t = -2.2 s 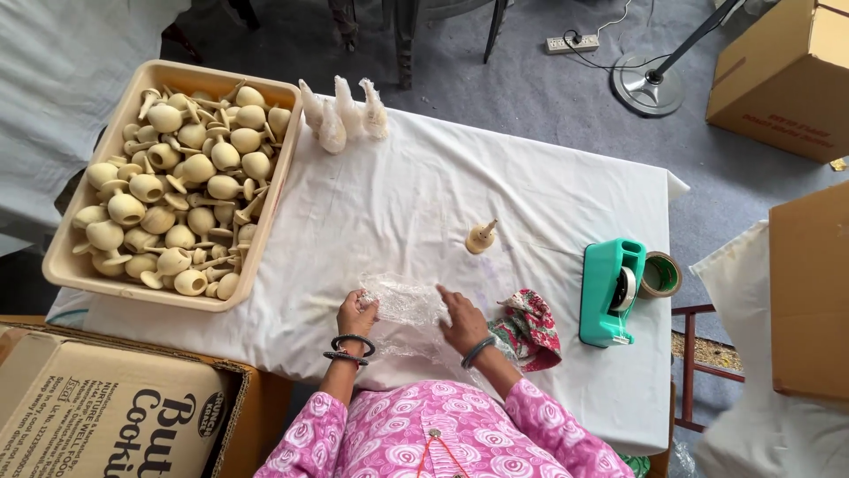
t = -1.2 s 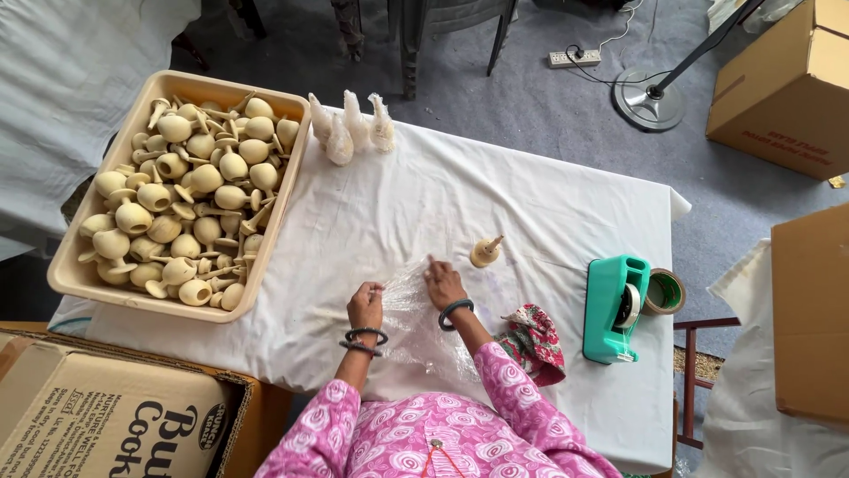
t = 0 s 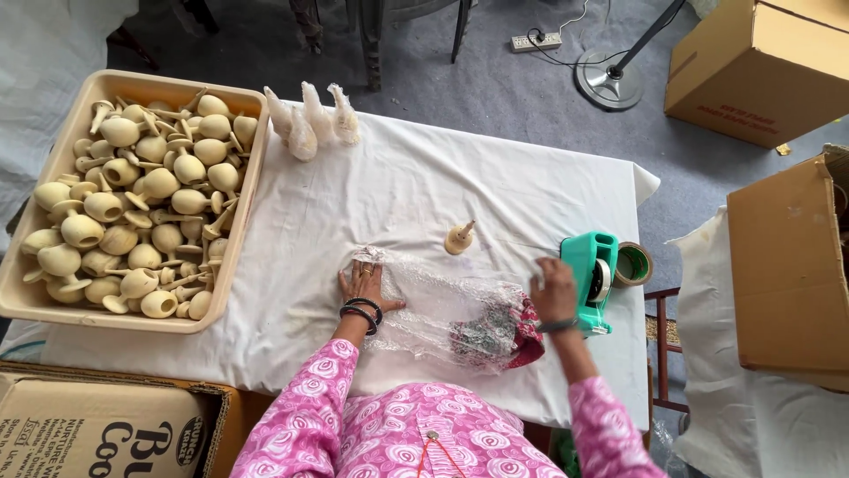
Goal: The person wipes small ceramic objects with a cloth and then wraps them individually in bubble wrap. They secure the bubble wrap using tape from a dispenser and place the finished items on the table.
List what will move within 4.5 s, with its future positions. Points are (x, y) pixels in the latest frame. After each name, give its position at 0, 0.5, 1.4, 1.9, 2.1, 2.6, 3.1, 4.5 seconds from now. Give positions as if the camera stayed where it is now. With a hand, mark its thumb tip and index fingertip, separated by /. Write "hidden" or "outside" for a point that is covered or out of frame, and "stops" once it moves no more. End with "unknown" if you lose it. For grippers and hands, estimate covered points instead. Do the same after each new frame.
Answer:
clear plastic wrap sheet: (438, 308) (417, 302) (429, 289) (428, 288) (422, 283) (422, 283) (422, 283) (417, 278)
small cream bulb-shaped object with pointed stem: (459, 239) (459, 239) (504, 222) (470, 286) (455, 280) (440, 284) (451, 286) (446, 280)
left hand: (406, 308)/(378, 260) (396, 296)/(364, 260) (443, 312)/(429, 259) (440, 306)/(423, 255) (439, 309)/(423, 257) (413, 292)/(404, 270) (457, 308)/(461, 272) (431, 287)/(449, 265)
right hand: (536, 276)/(537, 261) (456, 313)/(457, 291) (496, 227)/(508, 211) (462, 287)/(466, 276) (451, 291)/(459, 285) (447, 300)/(448, 275) (485, 275)/(498, 253) (478, 264)/(497, 255)

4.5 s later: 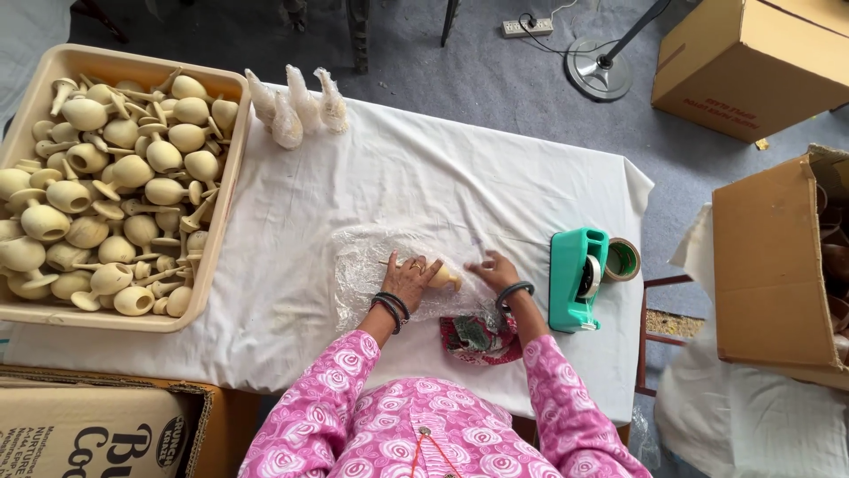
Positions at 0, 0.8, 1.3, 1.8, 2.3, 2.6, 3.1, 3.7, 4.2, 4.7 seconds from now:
clear plastic wrap sheet: (409, 272) (403, 279) (396, 284) (387, 278) (389, 277) (385, 281) (390, 285) (387, 294) (393, 291) (386, 296)
left hand: (422, 282)/(441, 259) (430, 277)/(447, 263) (429, 279)/(438, 266) (426, 278)/(425, 273) (410, 259)/(408, 251) (429, 289)/(429, 266) (378, 256)/(399, 220) (430, 318)/(422, 316) (426, 288)/(390, 235) (430, 308)/(426, 286)
right hand: (470, 258)/(489, 250) (465, 277)/(468, 272) (463, 272)/(466, 265) (451, 270)/(453, 254) (438, 291)/(443, 256) stops

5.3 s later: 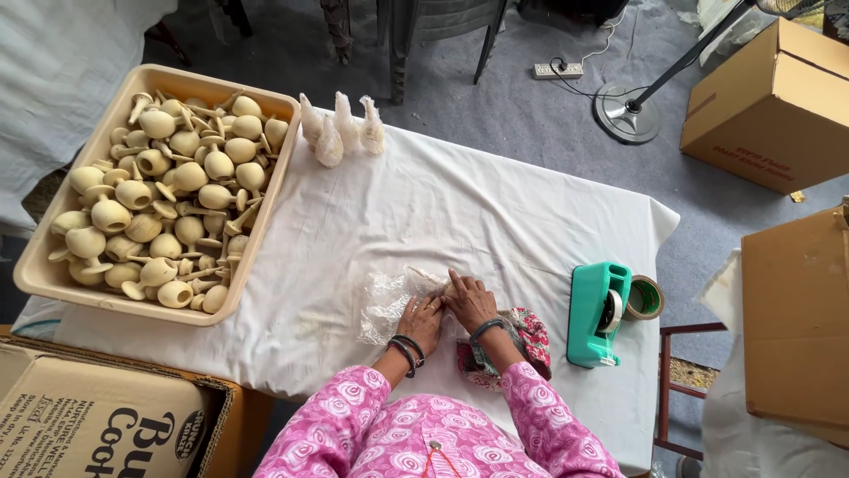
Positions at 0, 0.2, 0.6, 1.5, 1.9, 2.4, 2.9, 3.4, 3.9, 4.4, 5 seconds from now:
clear plastic wrap sheet: (401, 300) (410, 293) (428, 287) (430, 277) (432, 286) (440, 295) (442, 291) (442, 293) (450, 298) (449, 280) (444, 273)
small cream bulb-shaped object with pointed stem: (442, 287) (446, 280) (447, 273) (446, 273) (447, 274) (451, 274) (452, 282) (449, 287) (456, 288) (462, 278) (452, 277)
left hand: (437, 323)/(444, 300) (424, 270)/(419, 254) (422, 269)/(412, 257) (436, 318)/(448, 305) (437, 304)/(434, 296) (440, 272)/(438, 272) (445, 292)/(438, 282) (436, 300)/(434, 290) (444, 286)/(444, 286) (452, 278)/(447, 274) (443, 288)/(440, 292)

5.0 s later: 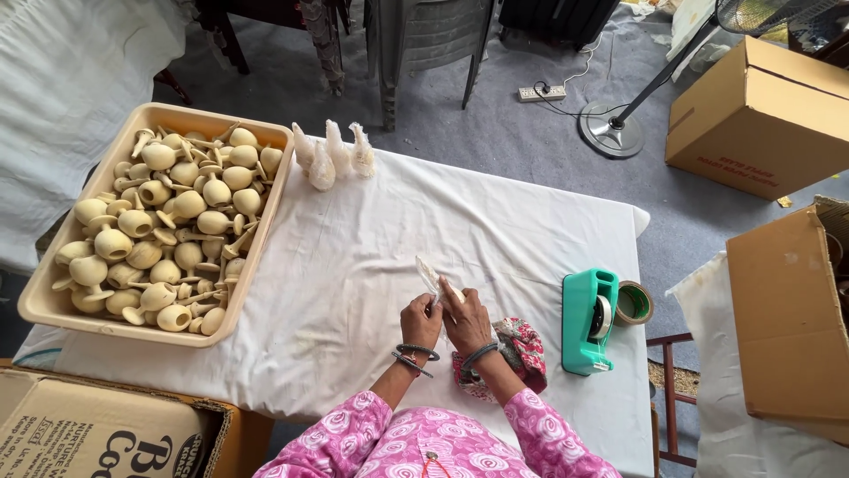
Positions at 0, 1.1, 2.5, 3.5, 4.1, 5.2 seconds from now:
left hand: (437, 300)/(434, 305) (454, 304)/(450, 288) (431, 260)/(433, 262) (432, 266)/(430, 267) (450, 276)/(454, 274) (454, 283)/(449, 273)
right hand: (441, 308)/(442, 276) (459, 283)/(455, 295) (479, 290)/(474, 276) (450, 334)/(444, 325) (444, 318)/(455, 311) (444, 293)/(464, 257)

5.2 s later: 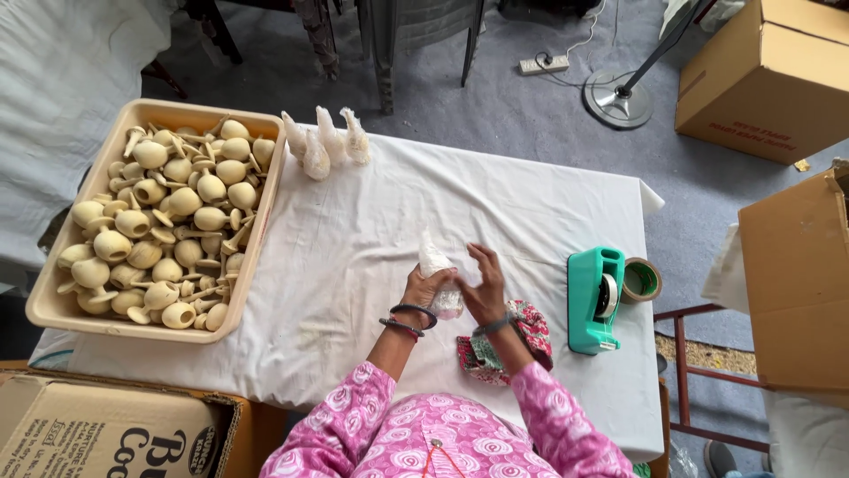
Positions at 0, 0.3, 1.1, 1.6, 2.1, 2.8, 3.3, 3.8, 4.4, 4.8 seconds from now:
clear plastic wrap sheet: (439, 276) (420, 263) (432, 269) (426, 267) (439, 267) (424, 274) (422, 275) (436, 266) (451, 270) (458, 266)
small cream bulb-shaped object with pointed stem: (439, 276) (420, 263) (430, 268) (426, 267) (439, 267) (424, 274) (422, 275) (436, 269) (451, 271) (458, 270)
left hand: (454, 271)/(449, 261) (442, 260)/(425, 248) (450, 274)/(439, 261) (441, 281)/(436, 254) (463, 282)/(450, 263) (439, 286)/(436, 272) (442, 290)/(432, 271) (459, 292)/(443, 271) (468, 303)/(465, 272) (480, 298)/(458, 269)
right hand: (444, 282)/(463, 244) (439, 321)/(443, 294) (459, 301)/(460, 297) (452, 300)/(451, 290) (461, 299)/(454, 301) (446, 301)/(440, 306) (444, 301)/(440, 302) (474, 313)/(465, 292) (487, 280)/(477, 284) (470, 285)/(475, 284)

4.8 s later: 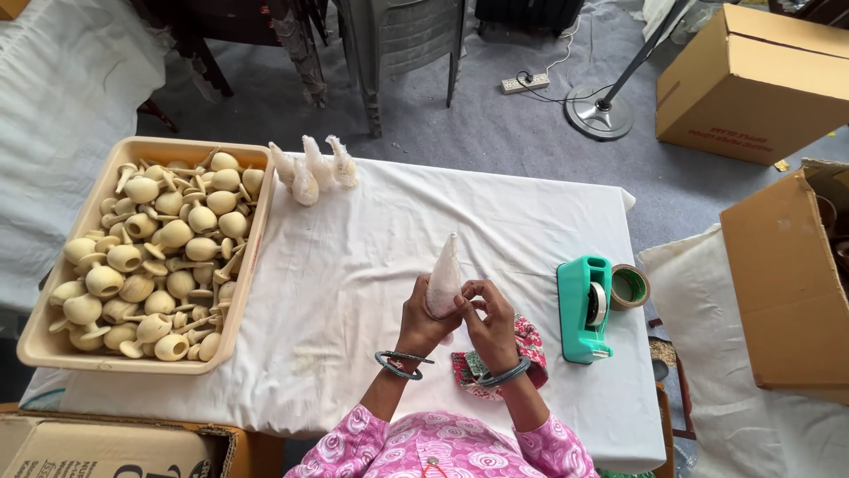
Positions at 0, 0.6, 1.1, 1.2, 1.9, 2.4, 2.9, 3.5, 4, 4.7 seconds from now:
clear plastic wrap sheet: (444, 279) (446, 288) (448, 290) (447, 291) (427, 279) (443, 304) (435, 304) (419, 289) (423, 285) (421, 270)
small cream bulb-shaped object with pointed stem: (444, 283) (446, 288) (448, 290) (447, 291) (427, 281) (443, 306) (434, 306) (418, 291) (422, 287) (420, 273)
strip of clear tape: hidden hidden hidden hidden hidden (593, 329) (595, 324) (605, 326) (598, 350) hidden
left hand: (468, 308)/(444, 282) (460, 323)/(455, 293) (446, 294)/(453, 300) (450, 299)/(453, 299) (439, 290)/(433, 286) (454, 311)/(445, 305) (444, 309)/(438, 306) (427, 299)/(424, 296) (430, 294)/(427, 292) (433, 281)/(425, 279)
right hand: (457, 297)/(462, 295) (456, 300)/(454, 273) (455, 292)/(444, 290) (453, 291)/(443, 289) (589, 337)/(585, 331) (604, 331)/(597, 332) (601, 326)/(599, 328) (612, 331)/(610, 335) (598, 353)/(599, 355) (520, 306)/(518, 309)

